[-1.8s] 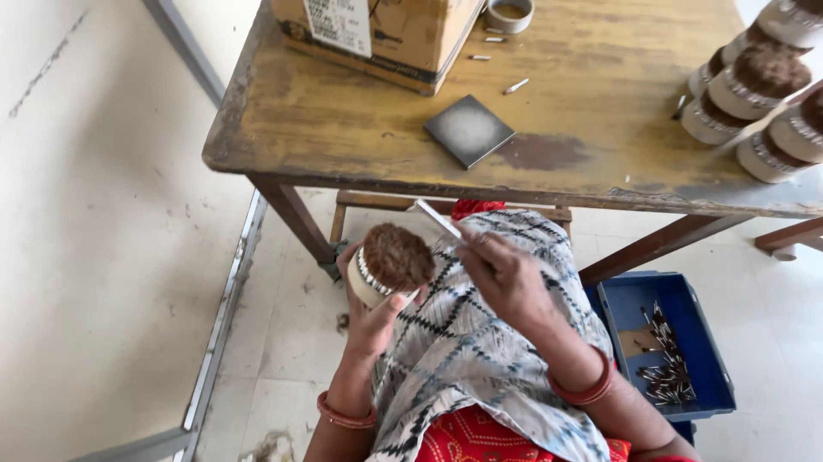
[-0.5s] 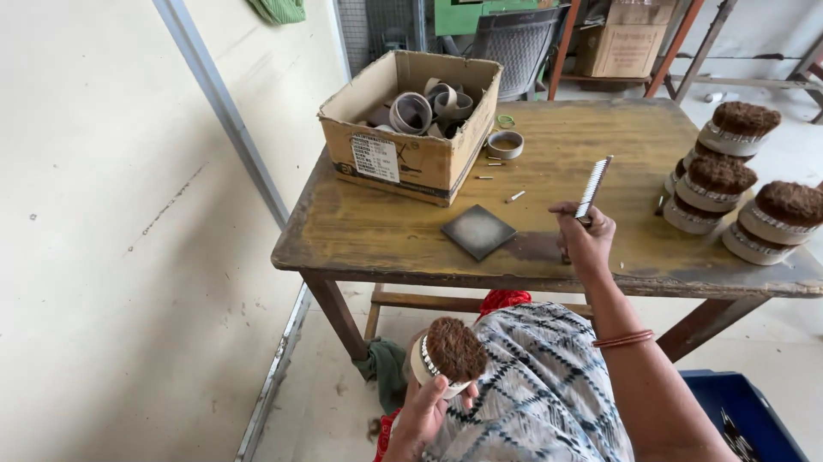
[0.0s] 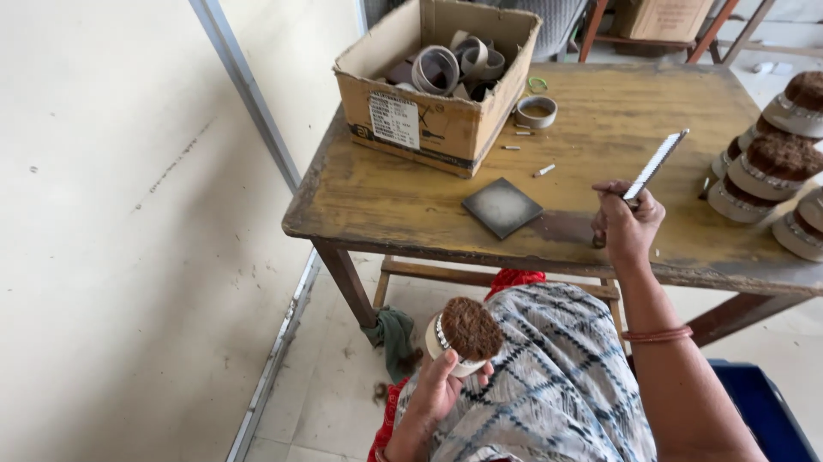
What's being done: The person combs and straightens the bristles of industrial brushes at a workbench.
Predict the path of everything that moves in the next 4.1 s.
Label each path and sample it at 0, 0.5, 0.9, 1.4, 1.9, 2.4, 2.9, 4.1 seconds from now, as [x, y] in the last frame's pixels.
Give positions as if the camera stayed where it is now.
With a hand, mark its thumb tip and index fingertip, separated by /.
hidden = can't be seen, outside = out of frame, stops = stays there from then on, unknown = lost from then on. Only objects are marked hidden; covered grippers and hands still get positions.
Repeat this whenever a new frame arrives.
round bundle of brown brush bristles: [463, 336] [463, 326] [467, 326] [421, 323] [416, 326] [411, 342] [440, 326] [424, 307]
metal comb with handle: [644, 178] [649, 180] [645, 174] [484, 320] [449, 341] [440, 328] [516, 244] [502, 303]
left hand: [450, 349]/[473, 325] [447, 338]/[477, 328] [448, 337]/[473, 315] [428, 349]/[431, 315] [419, 354]/[402, 303] [427, 382]/[388, 315] [421, 348]/[455, 319] [435, 334]/[428, 297]
right hand: [607, 193]/[602, 190] [613, 194]/[607, 195] [599, 193]/[602, 192] [497, 336]/[489, 303] [478, 345]/[452, 319] [462, 337]/[443, 306] [515, 276]/[518, 250] [517, 324]/[508, 290]

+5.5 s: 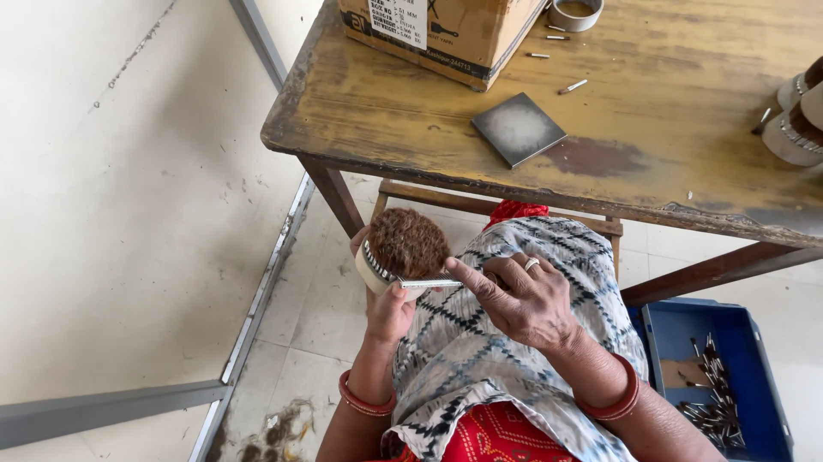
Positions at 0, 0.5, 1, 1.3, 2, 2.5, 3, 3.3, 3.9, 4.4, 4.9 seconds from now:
round bundle of brown brush bristles: [401, 252] [410, 268] [398, 250] [398, 266] [363, 247] [365, 261] [370, 264] [381, 281] [363, 250] [371, 273] [356, 254]
metal comb with handle: [446, 284] [461, 225] [446, 281] [437, 270] [426, 260] [407, 274] [414, 270] [443, 229] [412, 280] [401, 257] [432, 237]
left hand: [400, 286]/[372, 227] [411, 314]/[406, 242] [400, 288]/[391, 234] [403, 307]/[377, 237] [363, 283]/[359, 233] [373, 296]/[342, 236] [377, 305]/[350, 236] [378, 323]/[362, 246] [359, 281]/[341, 233] [368, 311]/[344, 244] [359, 284]/[344, 234]
right hand: [480, 283]/[450, 259] [480, 246]/[470, 214] [474, 285]/[450, 257] [465, 273]/[439, 243] [448, 254]/[430, 227] [439, 276]/[405, 256] [437, 275]/[410, 249] [453, 254]/[447, 219] [445, 278]/[412, 258] [435, 262]/[398, 235] [452, 244]/[435, 216]

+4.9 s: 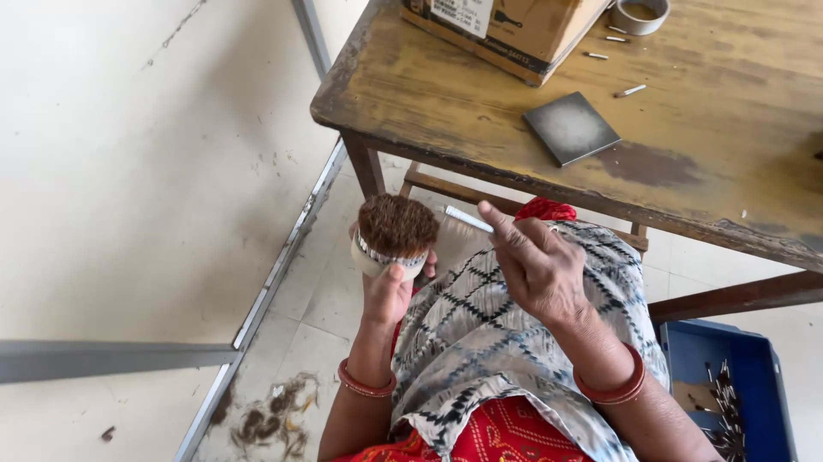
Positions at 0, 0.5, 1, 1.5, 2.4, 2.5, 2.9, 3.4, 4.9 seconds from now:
round bundle of brown brush bristles: [395, 236] [400, 246] [394, 253] [444, 316] [405, 257] [404, 257] [378, 239] [469, 260] [513, 293]
metal comb with handle: [478, 226] [438, 271] [437, 257] [585, 132] [446, 262] [446, 258] [437, 239] [623, 140] [755, 121]
left hand: [397, 266]/[383, 216] [399, 288]/[378, 218] [394, 291]/[402, 239] [437, 362]/[449, 266] [403, 294]/[391, 226] [400, 294]/[396, 229] [368, 235]/[395, 210] [446, 269]/[504, 264] [487, 274]/[537, 293]
right hand: [496, 236]/[487, 204] [471, 270]/[439, 245] [459, 273]/[437, 236] [575, 170]/[583, 138] [471, 266]/[444, 238] [473, 261]/[447, 230] [477, 257]/[448, 223] [605, 175]/[639, 125] [710, 130]/[719, 117]

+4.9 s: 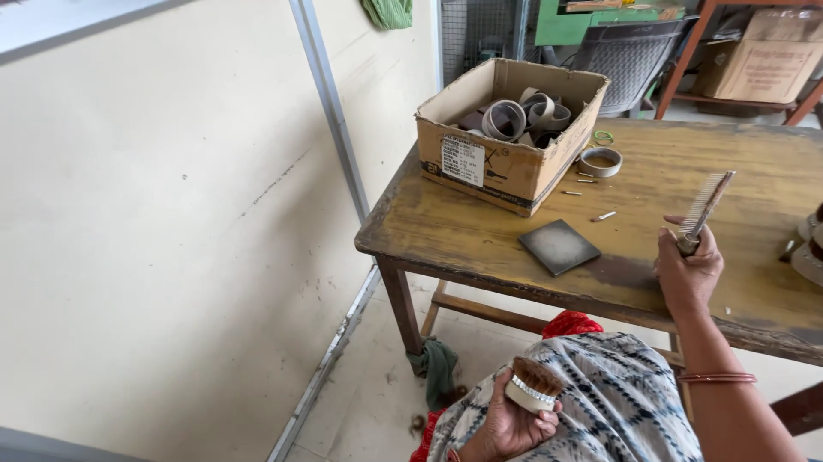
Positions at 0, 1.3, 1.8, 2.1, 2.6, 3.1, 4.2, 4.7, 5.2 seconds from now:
round bundle of brown brush bristles: [534, 385] [538, 380] [548, 387] [570, 378] [557, 370] [555, 382] [530, 389] [542, 392] [536, 402]
metal comb with handle: [696, 223] [507, 328] [671, 199] [670, 215] [636, 233] [635, 216] [649, 212] [584, 219] [593, 210]
left hand: [507, 367]/[556, 385] [509, 362]/[560, 382] [522, 368]/[572, 385] [537, 347]/[576, 347] [534, 343]/[568, 342] [533, 355]/[574, 361] [510, 359]/[549, 366] [519, 363]/[561, 372] [513, 370]/[554, 378]
right hand: [664, 232]/[668, 222] [521, 355]/[513, 328] [659, 217]/[641, 215] [658, 235]/[650, 228] [629, 261]/[635, 248] [625, 242]/[632, 232] [635, 228]/[631, 222] [589, 257]/[592, 250] [608, 263]/[609, 210]

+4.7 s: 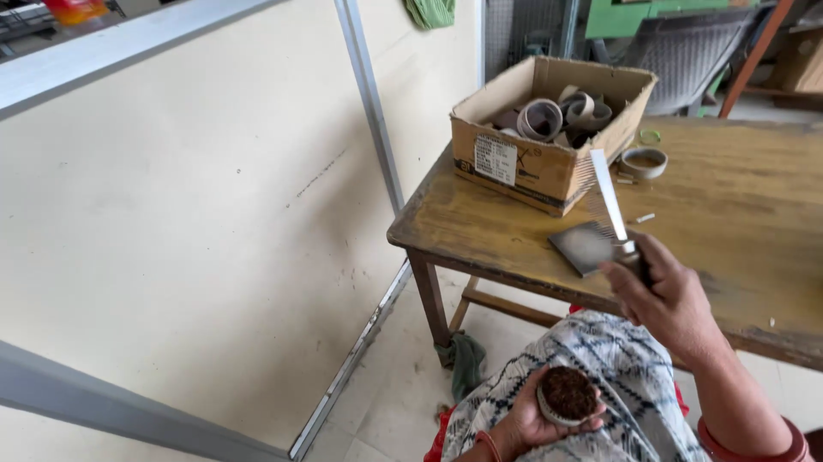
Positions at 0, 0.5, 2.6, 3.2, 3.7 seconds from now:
metal comb with handle: [617, 222] [627, 213] hidden [618, 277] [459, 348]
left hand: [543, 364]/[587, 376] [536, 371]/[579, 382] [535, 368]/[582, 385] [548, 362]/[592, 377] [517, 371]/[554, 378]
right hand: [621, 261]/[625, 254] [641, 269]/[645, 213] unknown

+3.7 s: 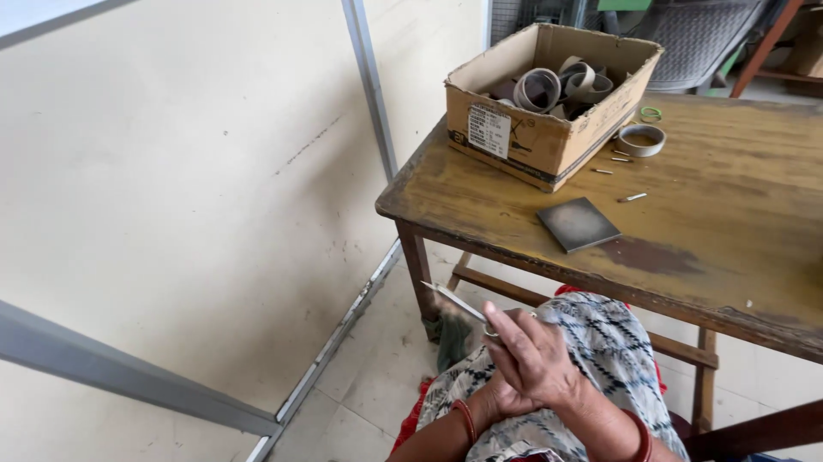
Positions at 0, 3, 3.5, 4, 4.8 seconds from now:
round bundle of brown brush bristles: hidden hidden hidden [413, 331] [448, 311]
metal comb with handle: [465, 309] hidden hidden [696, 307] [596, 267]

